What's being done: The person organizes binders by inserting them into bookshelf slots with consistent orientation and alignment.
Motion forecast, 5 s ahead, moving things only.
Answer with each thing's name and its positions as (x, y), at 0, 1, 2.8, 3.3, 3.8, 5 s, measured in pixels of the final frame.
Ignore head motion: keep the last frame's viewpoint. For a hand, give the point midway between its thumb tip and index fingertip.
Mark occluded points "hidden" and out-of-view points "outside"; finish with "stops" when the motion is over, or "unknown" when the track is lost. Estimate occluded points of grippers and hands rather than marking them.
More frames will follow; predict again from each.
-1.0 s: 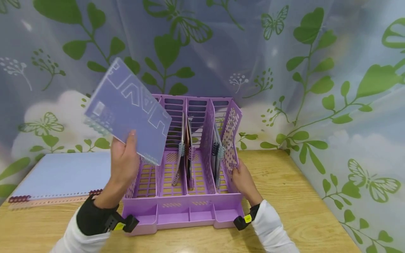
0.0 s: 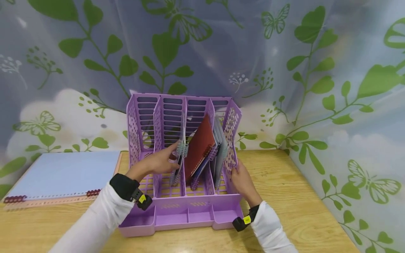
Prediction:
purple spiral notebook with white lettering: (182, 146) (163, 147) stops
light blue binder with red rings: (66, 175) (66, 175) hidden hidden hidden (154, 133)
left hand: (181, 152) (55, 186) unknown

